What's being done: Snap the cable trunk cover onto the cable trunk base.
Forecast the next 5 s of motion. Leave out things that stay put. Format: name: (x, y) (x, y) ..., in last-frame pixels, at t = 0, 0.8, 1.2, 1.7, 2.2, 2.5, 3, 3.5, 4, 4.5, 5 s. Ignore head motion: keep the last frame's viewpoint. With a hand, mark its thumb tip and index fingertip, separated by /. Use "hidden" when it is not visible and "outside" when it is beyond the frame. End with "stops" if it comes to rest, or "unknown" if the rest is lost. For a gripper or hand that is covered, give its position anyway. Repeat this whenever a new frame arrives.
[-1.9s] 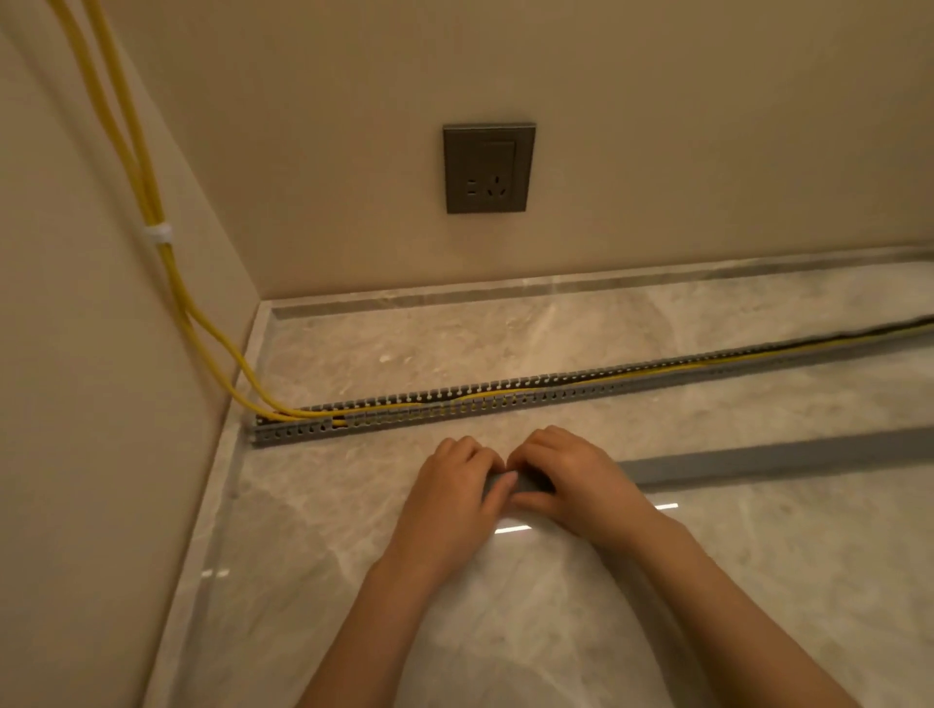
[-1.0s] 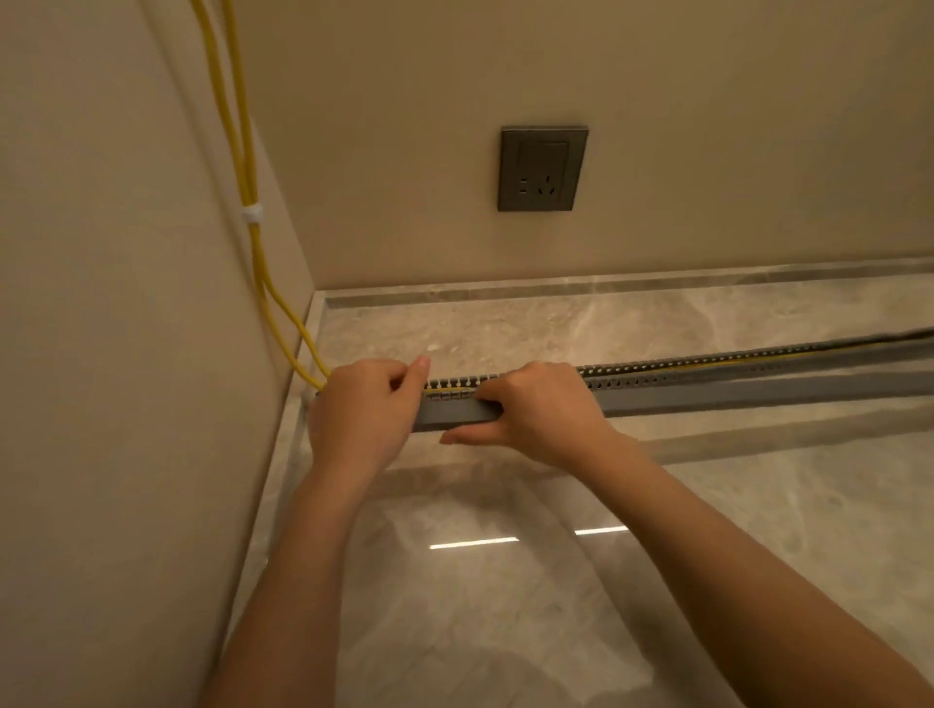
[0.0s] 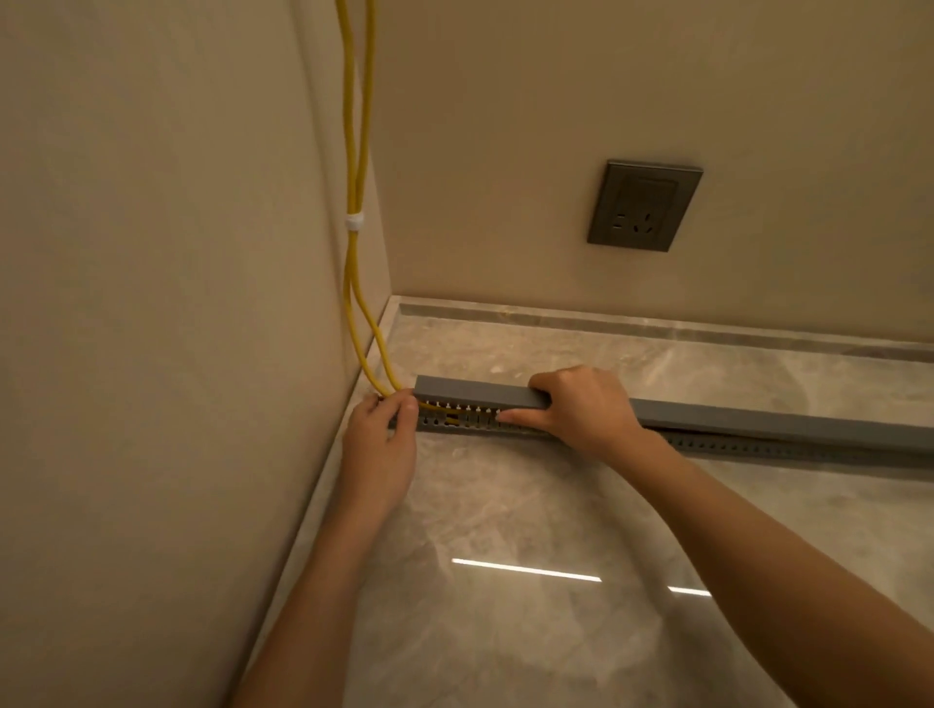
gray cable trunk cover: (788, 428) (806, 435) (814, 434) (806, 433) (803, 437) (795, 436) (755, 436) (747, 434) (778, 446) stops
gray slotted cable trunk base: (766, 450) (762, 450) (762, 450) (762, 450) (761, 452) (761, 452) (739, 454) (739, 450) (772, 461) (798, 436) (806, 436)
yellow cable bundle: (379, 368) (411, 360) (402, 358) (385, 370) (396, 376) stops
left hand: (408, 398)/(415, 384) (423, 342)/(394, 339) (415, 353)/(427, 358) (409, 372)/(409, 372) (418, 387)/(421, 383) (418, 389)/(421, 391) (412, 388)/(418, 399) (412, 387)/(417, 397) (427, 388)/(423, 391) (426, 390)/(420, 392) (424, 385)/(405, 392)
right hand: (499, 412)/(543, 406) (552, 431)/(582, 411) (565, 434)/(596, 413) (564, 436)/(596, 414) (562, 429)/(562, 384) (565, 423)/(558, 392) (514, 406)/(507, 379) (512, 401)/(493, 374) (508, 423)/(492, 378) (544, 425)/(575, 410) (537, 419)/(585, 407)

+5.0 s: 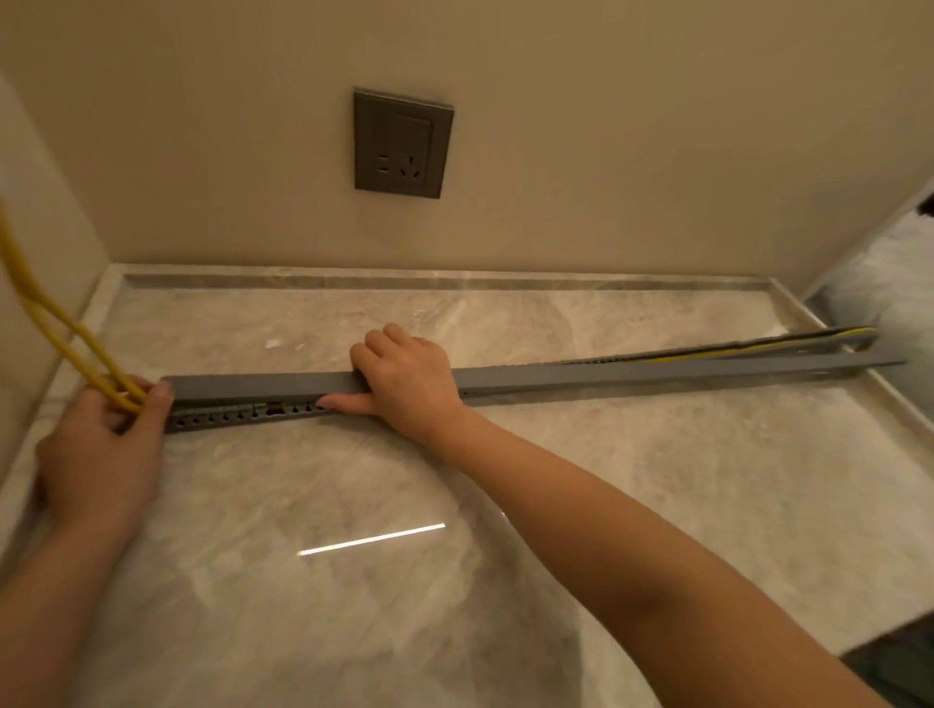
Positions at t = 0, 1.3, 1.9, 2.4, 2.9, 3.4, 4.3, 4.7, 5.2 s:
gray cable trunk cover: (547, 377) (549, 347) (550, 361) (550, 362) (532, 361) (521, 356) (517, 344) (515, 344) (531, 354)
gray slotted cable trunk base: (562, 363) (545, 378) (545, 380) (547, 382) (538, 380) (538, 375) (537, 367) (532, 359) (545, 372)
yellow cable bundle: (105, 377) (111, 371) (113, 372) (113, 376) (98, 371) (62, 352) stops
left hand: (157, 376)/(139, 388) (176, 365)/(159, 368) (177, 366)/(156, 374) (178, 368)/(160, 375) (143, 384)/(115, 372) (129, 345)/(167, 332) (105, 323)/(132, 328) (103, 311)/(128, 330) (126, 322)/(130, 355)
right hand: (319, 392)/(372, 369) (301, 380)/(340, 356) (308, 386)/(343, 361) (308, 393)/(334, 366) (262, 407)/(249, 369) (254, 406)/(238, 359) (263, 403)/(248, 350) (280, 357)/(260, 352) (302, 393)/(330, 364)

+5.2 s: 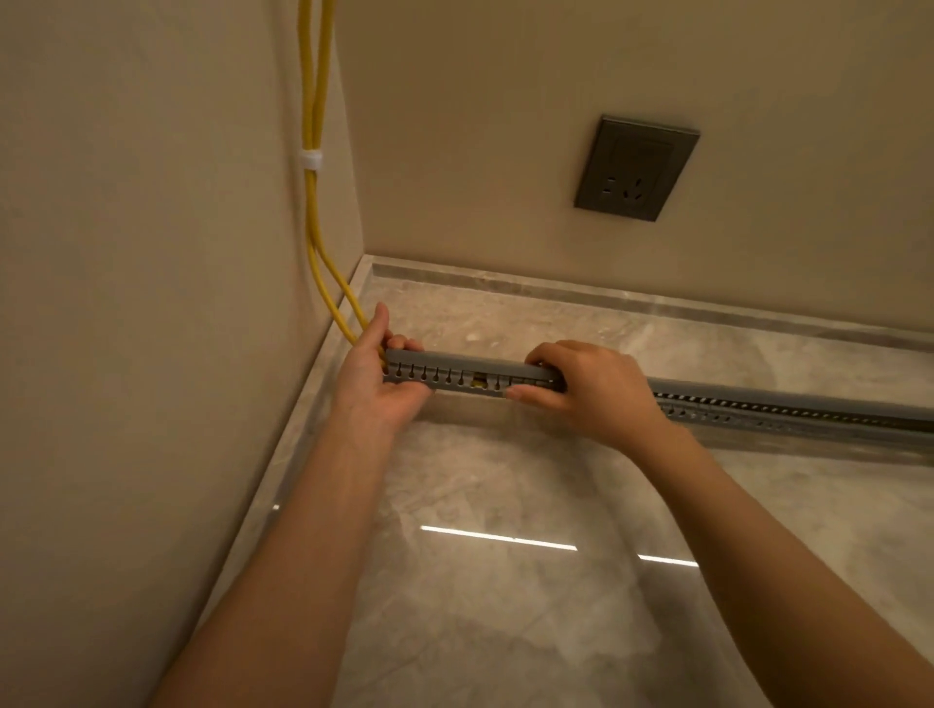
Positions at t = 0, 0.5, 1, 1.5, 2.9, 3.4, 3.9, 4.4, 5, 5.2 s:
gray cable trunk cover: (752, 397) (776, 403) (773, 396) (769, 387) (740, 404) (739, 399) (748, 387) stops
gray slotted cable trunk base: (752, 419) (773, 426) (767, 424) (765, 422) (740, 430) (739, 420) (747, 410) stops
left hand: (387, 304)/(386, 330) (389, 311)/(389, 342) (384, 312)/(386, 341) (380, 307)/(385, 337) (376, 314)/(380, 344) (402, 353)/(405, 327) stops
right hand: (508, 387)/(526, 366) (615, 379)/(648, 385) (609, 379)/(644, 383) (607, 373)/(649, 375) (464, 397)/(456, 371) (465, 384)/(456, 355) (449, 348)/(445, 330) (456, 338)/(445, 331) (462, 347)/(458, 335) (460, 346)/(458, 338)

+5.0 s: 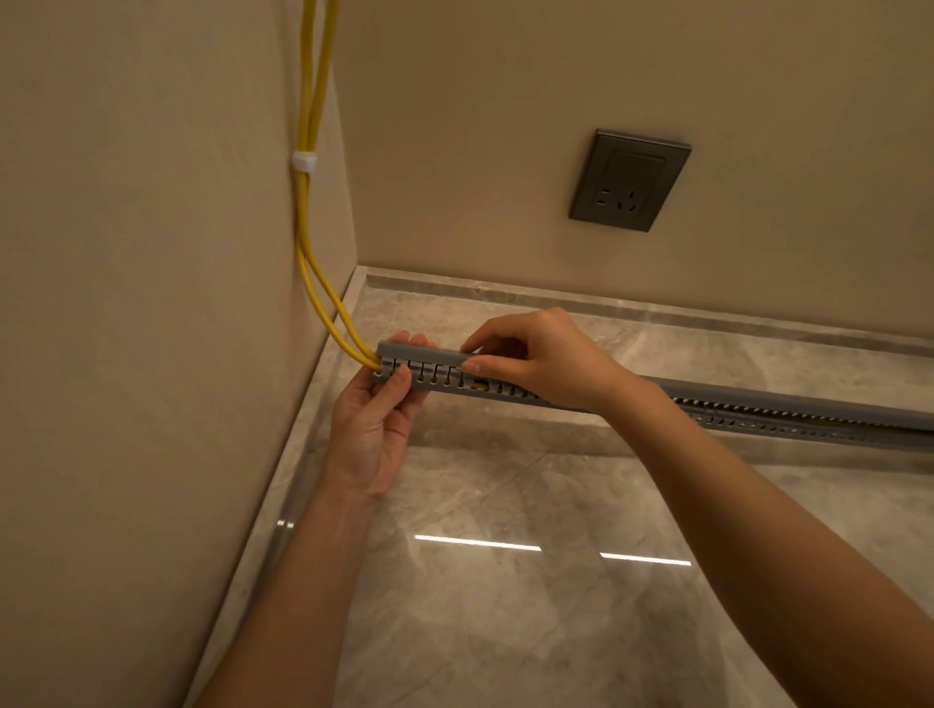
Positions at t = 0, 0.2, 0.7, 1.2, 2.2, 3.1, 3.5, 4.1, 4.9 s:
gray cable trunk cover: (752, 397) (750, 398) (738, 389) (738, 396) (739, 405) (737, 403) (734, 407) (743, 405) (733, 406)
gray slotted cable trunk base: (752, 422) (750, 422) (738, 412) (737, 415) (737, 426) (735, 431) (733, 428) (746, 430) (734, 425)
left hand: (405, 371)/(410, 337) (404, 371)/(406, 337) (408, 353)/(409, 336) (395, 359)/(392, 352) (408, 374)/(416, 366) (413, 384)/(418, 380) (430, 385)/(424, 375) (420, 391)/(432, 366) (548, 411)/(562, 372)
right hand: (464, 362)/(459, 349) (463, 361)/(459, 352) (479, 371)/(471, 350) (470, 373)/(460, 355) (457, 371)/(447, 365) (459, 382)/(451, 385) (459, 377)/(445, 370) (568, 418)/(566, 375) (581, 421)/(620, 397)

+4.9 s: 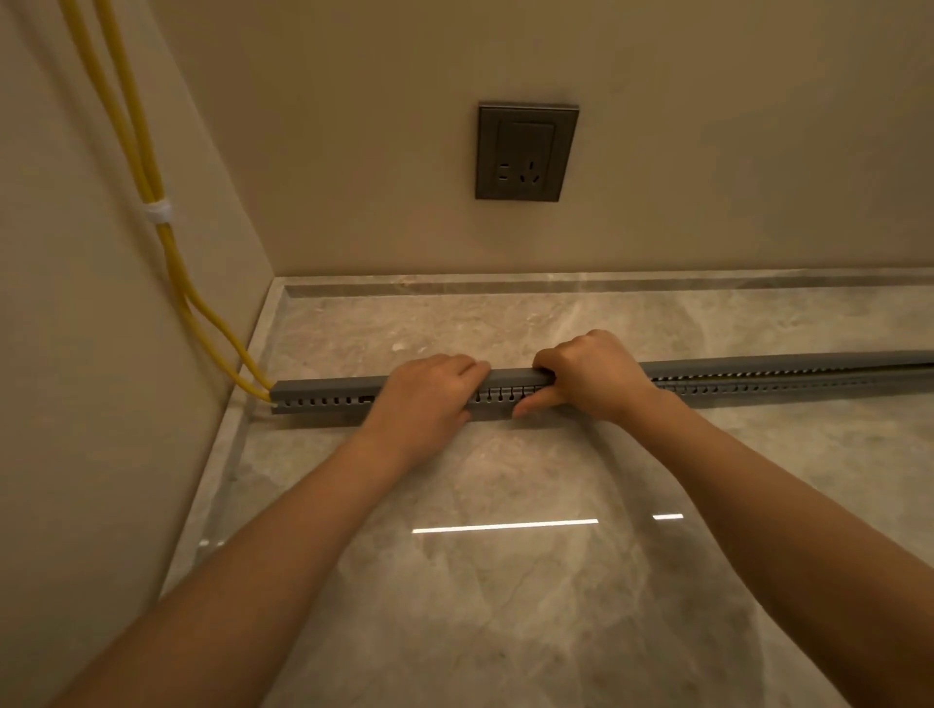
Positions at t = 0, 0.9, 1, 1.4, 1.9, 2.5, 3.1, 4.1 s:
left hand: (476, 401)/(487, 359) (478, 403)/(470, 379) (478, 405)/(470, 381) (481, 404)/(470, 385) (497, 394)/(482, 391) (495, 399)/(480, 390) (485, 406)/(480, 378) (485, 395)/(479, 380)
right hand: (511, 406)/(553, 375) (525, 404)/(524, 385) (532, 410)/(529, 392) (516, 396)/(516, 378) (508, 389)/(502, 369) (515, 408)/(512, 383) (503, 398)/(499, 377) (493, 382)/(496, 373)

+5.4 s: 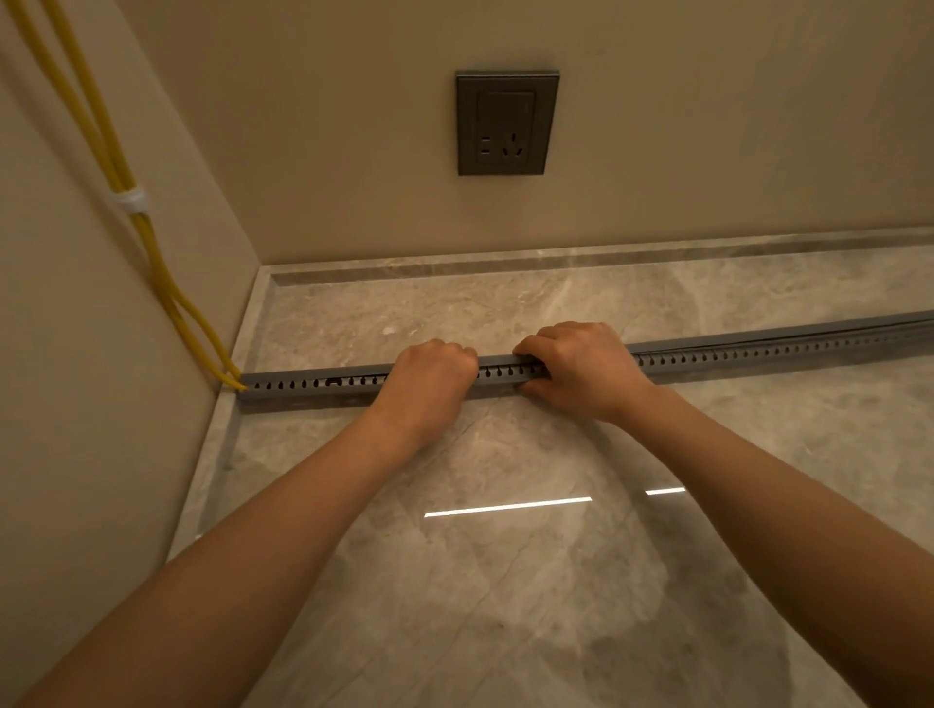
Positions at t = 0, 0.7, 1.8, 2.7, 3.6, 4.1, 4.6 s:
gray slotted cable trunk base: (645, 362) (635, 359) (626, 365) (653, 353) stops
left hand: (453, 366)/(462, 363) (464, 371)/(461, 361) (579, 371)/(556, 347) (562, 362)/(545, 340) (567, 363)/(544, 349) (567, 366)/(547, 346) (601, 358)/(594, 338)
right hand: (517, 375)/(515, 347) (613, 371)/(601, 331) (617, 375)/(618, 344) (604, 356)/(605, 337) (652, 359)/(640, 336) (679, 353)/(670, 333) (678, 350)/(669, 337)

